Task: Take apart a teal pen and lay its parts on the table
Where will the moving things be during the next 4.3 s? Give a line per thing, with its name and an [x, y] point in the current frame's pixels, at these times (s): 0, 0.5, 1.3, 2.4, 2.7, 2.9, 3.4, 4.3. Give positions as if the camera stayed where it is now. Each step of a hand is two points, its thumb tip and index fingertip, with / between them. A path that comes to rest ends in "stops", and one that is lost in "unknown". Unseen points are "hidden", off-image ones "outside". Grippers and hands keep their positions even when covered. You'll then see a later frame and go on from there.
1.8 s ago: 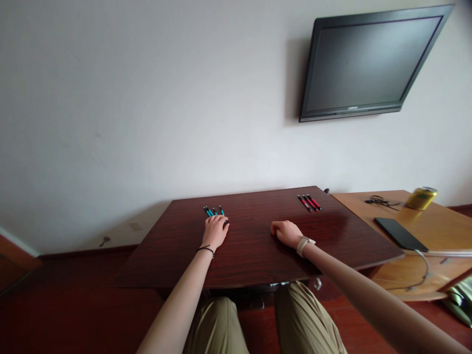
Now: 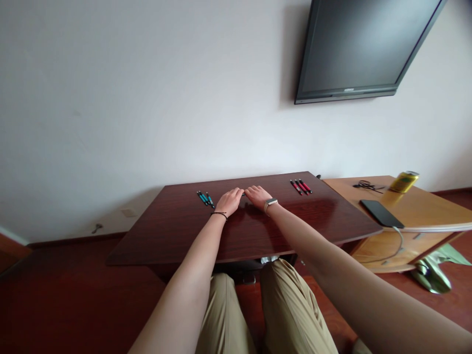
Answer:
left hand: [238, 198]/[242, 195] [241, 194]/[240, 195] [240, 198]/[239, 197] [237, 188]/[233, 197] [235, 184]/[230, 197] [228, 182]/[226, 196] stops
right hand: [248, 197]/[245, 195] [247, 194]/[246, 195] [244, 193]/[244, 195] [243, 194]/[242, 194] [243, 194]/[241, 193] [241, 190]/[242, 191] [246, 182]/[248, 192] [246, 185]/[245, 185]

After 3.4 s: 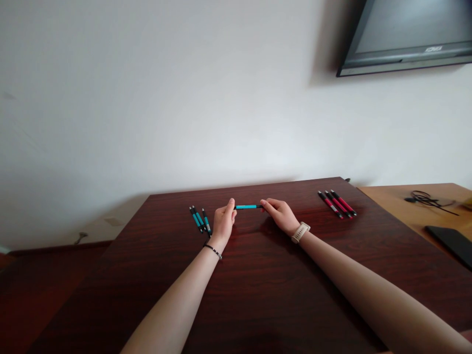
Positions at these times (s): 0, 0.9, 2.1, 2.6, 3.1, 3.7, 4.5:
teal pen barrel: [245, 206] [243, 206] [244, 205] [238, 202] [236, 203] [239, 205] [249, 209]
black pen grip section: [260, 206] [258, 204] [260, 204] [265, 199] [272, 199] [265, 213] [261, 219]
white ink refill: hidden hidden hidden [254, 199] [261, 201] [255, 216] [249, 215]
left hand: [233, 200]/[231, 220] [230, 199]/[229, 219] [231, 200]/[227, 216] [224, 197]/[218, 216] [220, 197]/[216, 217] [224, 198]/[219, 216] [236, 203]/[232, 218]
right hand: [262, 202]/[264, 214] [262, 205]/[260, 203] [265, 200]/[266, 212] [269, 198]/[269, 201] [274, 196]/[275, 200] [269, 209]/[269, 211] [259, 214]/[256, 207]

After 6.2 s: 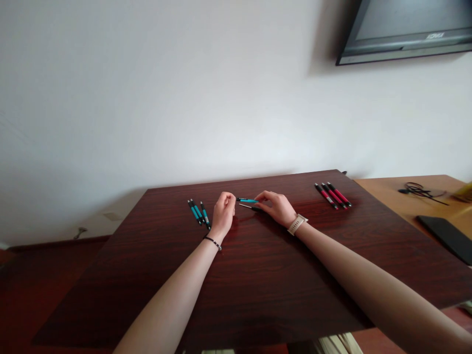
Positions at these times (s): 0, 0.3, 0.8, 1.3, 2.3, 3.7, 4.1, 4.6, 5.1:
teal pen barrel: [247, 201] [253, 193] [252, 200] [253, 197] [249, 199] [258, 192] [258, 192] [265, 184] [251, 199]
left hand: [234, 198]/[235, 202] [240, 201]/[237, 195] [244, 209]/[245, 201] [243, 202]/[242, 203] [237, 197]/[237, 207] [238, 208]/[241, 209] [237, 208]/[243, 209] [232, 208]/[239, 202] [245, 206]/[246, 198]
right hand: [256, 204]/[256, 203] [261, 197]/[260, 195] [262, 196]/[260, 194] [264, 194]/[262, 193] [261, 198]/[258, 197] [268, 190]/[268, 190] [267, 191]/[267, 190] [273, 187]/[273, 187] [261, 197]/[260, 197]

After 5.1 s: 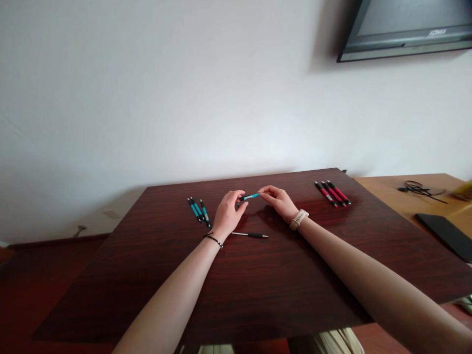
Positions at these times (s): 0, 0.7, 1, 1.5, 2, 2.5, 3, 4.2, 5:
teal pen barrel: [251, 197] [254, 203] [254, 206] [255, 204] [255, 205] [254, 209] [254, 209] [254, 207] [249, 206]
small white pen clicker: hidden hidden hidden hidden hidden hidden [242, 219] hidden [228, 206]
left hand: [244, 203]/[246, 195] [254, 216]/[251, 212] [254, 218]/[252, 213] [254, 218]/[256, 213] [253, 215]/[255, 209] [249, 207]/[251, 206] [241, 207]/[245, 205] [228, 210]/[229, 213] [229, 206]/[231, 208]
right hand: [261, 194]/[259, 194] [259, 202]/[253, 199] [261, 203]/[255, 201] [265, 200]/[256, 194] [263, 194]/[258, 188] [255, 205]/[244, 192] [260, 200]/[251, 192] [255, 206]/[250, 195] [245, 216]/[242, 198]

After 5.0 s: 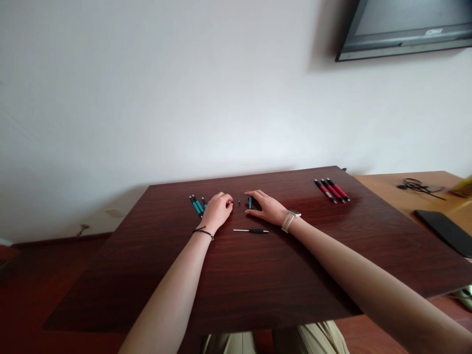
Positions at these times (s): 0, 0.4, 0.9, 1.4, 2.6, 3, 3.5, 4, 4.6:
black pen grip section: [257, 231] [257, 231] [257, 231] [256, 230] [264, 200] [265, 200] [269, 199] [265, 214] hidden
white ink refill: [241, 230] [241, 230] [241, 230] [241, 230] [247, 199] [248, 199] [240, 190] [240, 187] [253, 190]
left hand: [231, 203]/[233, 205] [230, 204]/[232, 205] [231, 203]/[231, 200] [228, 192]/[231, 194] [235, 195]/[234, 203] [238, 197]/[237, 204] [226, 191]/[226, 198] [226, 190]/[227, 197] [244, 200]/[243, 206]
right hand: [246, 212]/[243, 194] [250, 211]/[247, 193] [250, 210]/[247, 192] [249, 237]/[249, 231] [258, 200]/[258, 202] [257, 200]/[258, 201] [262, 200]/[262, 200] [256, 221]/[257, 220] [258, 203]/[254, 194]

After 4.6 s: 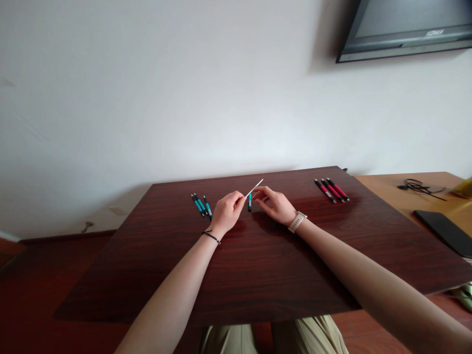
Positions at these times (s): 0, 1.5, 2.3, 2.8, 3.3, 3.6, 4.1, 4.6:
black pen grip section: hidden [284, 231] [284, 231] [284, 231] [284, 231] [286, 230] [285, 209] [278, 201]
white ink refill: [254, 189] [261, 207] stops
left hand: [245, 199]/[243, 205] [258, 216]/[255, 217] [255, 211]/[251, 214] [242, 212]/[239, 218] [235, 226]/[232, 232] [237, 230]/[234, 235] [235, 228]/[233, 232] [234, 225]/[232, 230]
right hand: [258, 202]/[254, 193] [259, 203]/[258, 204] [257, 205]/[257, 196] [269, 206]/[266, 201] [291, 228]/[281, 221] [286, 230]/[281, 231] [291, 210]/[284, 208] [280, 196]/[277, 198]

